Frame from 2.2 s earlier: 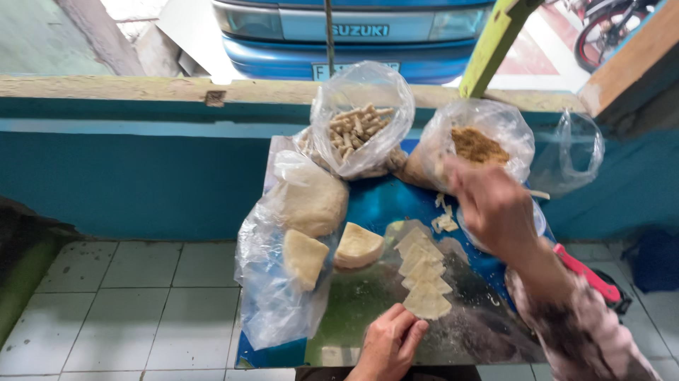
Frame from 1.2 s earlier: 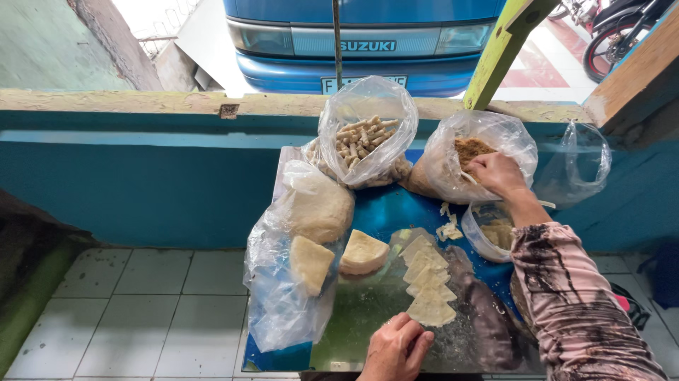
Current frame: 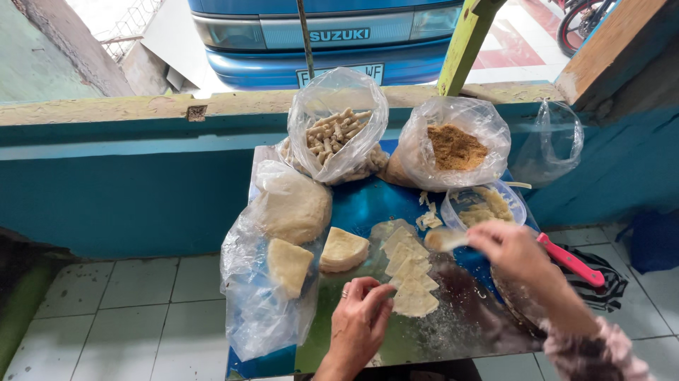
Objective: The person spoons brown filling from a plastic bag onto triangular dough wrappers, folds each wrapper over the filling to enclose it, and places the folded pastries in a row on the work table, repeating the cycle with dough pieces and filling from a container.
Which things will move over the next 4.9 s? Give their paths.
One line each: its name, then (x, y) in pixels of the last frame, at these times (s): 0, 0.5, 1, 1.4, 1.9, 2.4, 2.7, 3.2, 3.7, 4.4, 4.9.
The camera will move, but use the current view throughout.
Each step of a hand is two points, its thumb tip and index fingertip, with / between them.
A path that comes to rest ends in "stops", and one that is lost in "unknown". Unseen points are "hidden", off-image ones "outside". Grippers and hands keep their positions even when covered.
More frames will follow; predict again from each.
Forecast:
small white plastic spoon: (446, 239) (429, 291) (428, 297) (416, 319) (427, 311) (421, 304) (480, 194) (473, 163) stops
left hand: (390, 303)/(390, 291) (409, 316)/(416, 293) (403, 320)/(407, 300) (386, 313)/(388, 294) (386, 313)/(387, 296) (387, 313)/(387, 298) (391, 311)/(388, 301) (393, 308)/(386, 304) (399, 307)/(395, 305) (399, 315)/(409, 305) (404, 296)/(401, 295)
right hand: (472, 235)/(469, 231) (458, 304)/(450, 287) (464, 313)/(448, 291) (447, 332)/(436, 314) (454, 324)/(449, 309) (445, 316)/(443, 303) (507, 209)/(507, 205) (465, 190)/(471, 178) (429, 306)/(433, 298) (422, 320)/(417, 299) (418, 297)/(418, 290)

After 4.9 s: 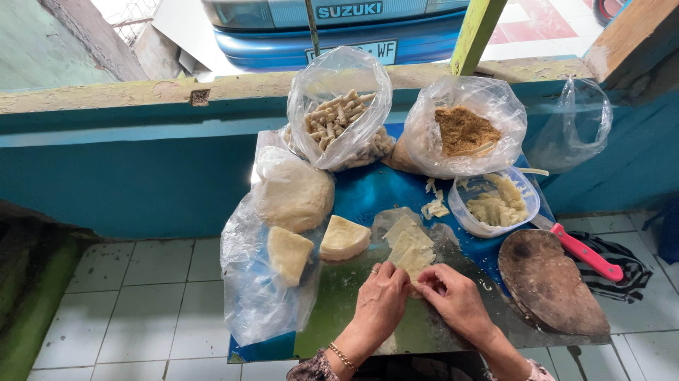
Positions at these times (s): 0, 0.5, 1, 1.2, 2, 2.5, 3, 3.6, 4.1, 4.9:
left hand: (406, 286)/(403, 285) (407, 292)/(406, 289) (409, 288)/(408, 285) (408, 289)/(410, 287) (406, 290)/(411, 289) (400, 295)/(412, 287) (403, 292)/(410, 287) (406, 308)/(406, 303) (405, 309)/(405, 308) (406, 306)/(404, 297)
right hand: (420, 287)/(421, 280) (417, 286)/(419, 280) (417, 281)/(418, 277) (422, 280)/(425, 270) (491, 234)/(495, 230) (441, 289)/(412, 264) (459, 278)/(438, 259) (420, 312)/(423, 305) (417, 315)/(419, 303) (419, 301)/(420, 293)

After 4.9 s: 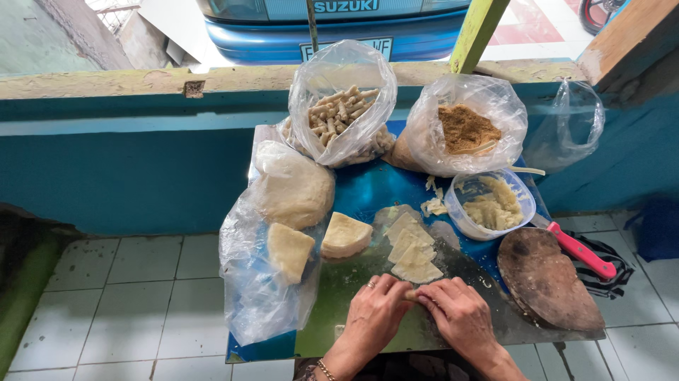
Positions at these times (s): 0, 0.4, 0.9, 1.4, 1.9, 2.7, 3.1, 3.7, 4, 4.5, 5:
small white plastic spoon: (486, 148) (486, 148) (486, 148) (486, 148) (486, 148) (485, 151) (485, 152) (426, 260) (434, 259) (481, 129) (468, 144)
triangular dough wrapper: (411, 294) (416, 288) (409, 196) (377, 205) stops
left hand: (408, 304)/(406, 295) (404, 294)/(402, 289) (395, 286)/(389, 290) (391, 298)/(399, 277) (396, 296)/(398, 276) (398, 295)/(400, 272) (397, 295)/(400, 273) (402, 288)/(419, 263) (400, 285)/(409, 261) (407, 291)/(409, 267) (397, 273)/(391, 268)
right hand: (421, 299)/(422, 290) (420, 297)/(423, 283) (415, 206)/(413, 195) (422, 257)/(411, 233) (437, 282)/(437, 257) (465, 136)/(468, 137) (500, 150)/(498, 150) (446, 260)/(446, 253) (455, 255)/(457, 250) (501, 125)/(499, 122) (436, 278)/(442, 270)

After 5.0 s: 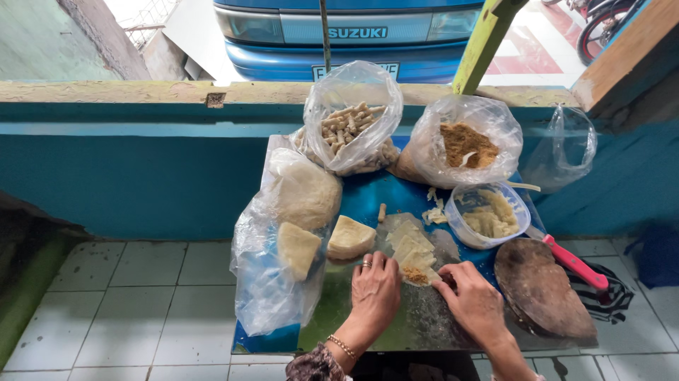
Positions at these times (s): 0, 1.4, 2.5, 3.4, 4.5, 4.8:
triangular dough wrapper: (417, 275) (412, 269) (411, 309) (413, 306) stops
left hand: (398, 277)/(392, 271) (399, 269)/(406, 265) (405, 312)/(404, 306) (408, 317)/(407, 317) (410, 311)/(405, 311) (409, 311)/(407, 307)
right hand: (436, 283)/(441, 275) (423, 277)/(419, 269) (417, 316)/(420, 308) (420, 315)/(424, 308) (416, 320)/(419, 308) (418, 309)/(418, 303)

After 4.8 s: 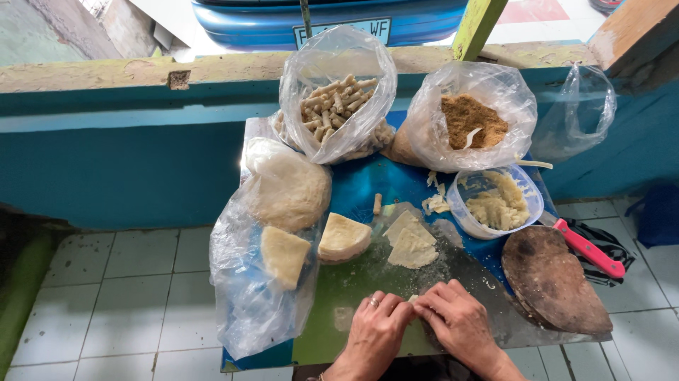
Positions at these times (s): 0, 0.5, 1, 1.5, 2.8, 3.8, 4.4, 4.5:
left hand: (411, 315)/(409, 311) (403, 311)/(408, 300) (403, 296)/(399, 296) (398, 295)/(393, 301) (411, 306)/(399, 308) (418, 282)/(421, 266) (407, 316)/(409, 293) (405, 316)/(408, 293)
right hand: (420, 310)/(420, 304) (424, 313)/(417, 294) (414, 311)/(408, 284) (363, 102)/(365, 54) (413, 255)/(411, 241) (493, 220)/(503, 221) (509, 200)/(509, 197) (501, 202)/(501, 197)

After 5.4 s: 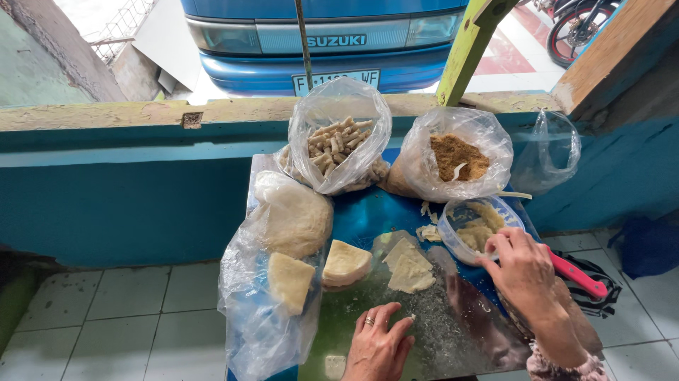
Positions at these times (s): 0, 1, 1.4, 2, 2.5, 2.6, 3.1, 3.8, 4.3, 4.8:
triangular dough wrapper: (411, 278) (411, 278) (411, 278) (411, 278) (411, 278) (411, 275) (409, 270) (416, 322) (429, 328) (414, 295)
left hand: (409, 343)/(408, 322) (408, 321)/(402, 287) (408, 321)/(403, 288) (406, 323)/(402, 287) (400, 294)/(389, 288) (398, 290)/(389, 281) (398, 281)/(391, 274) (398, 329)/(390, 326) (412, 346)/(412, 342) (397, 304)/(398, 299)
right hand: (478, 263)/(489, 249) (428, 262)/(412, 243) (422, 256)/(406, 236) (428, 292)/(407, 269) (432, 280)/(438, 276) (427, 280)/(433, 278) (422, 274)/(430, 267) (434, 329)/(432, 320) (449, 326)/(449, 319) (426, 289)/(424, 281)

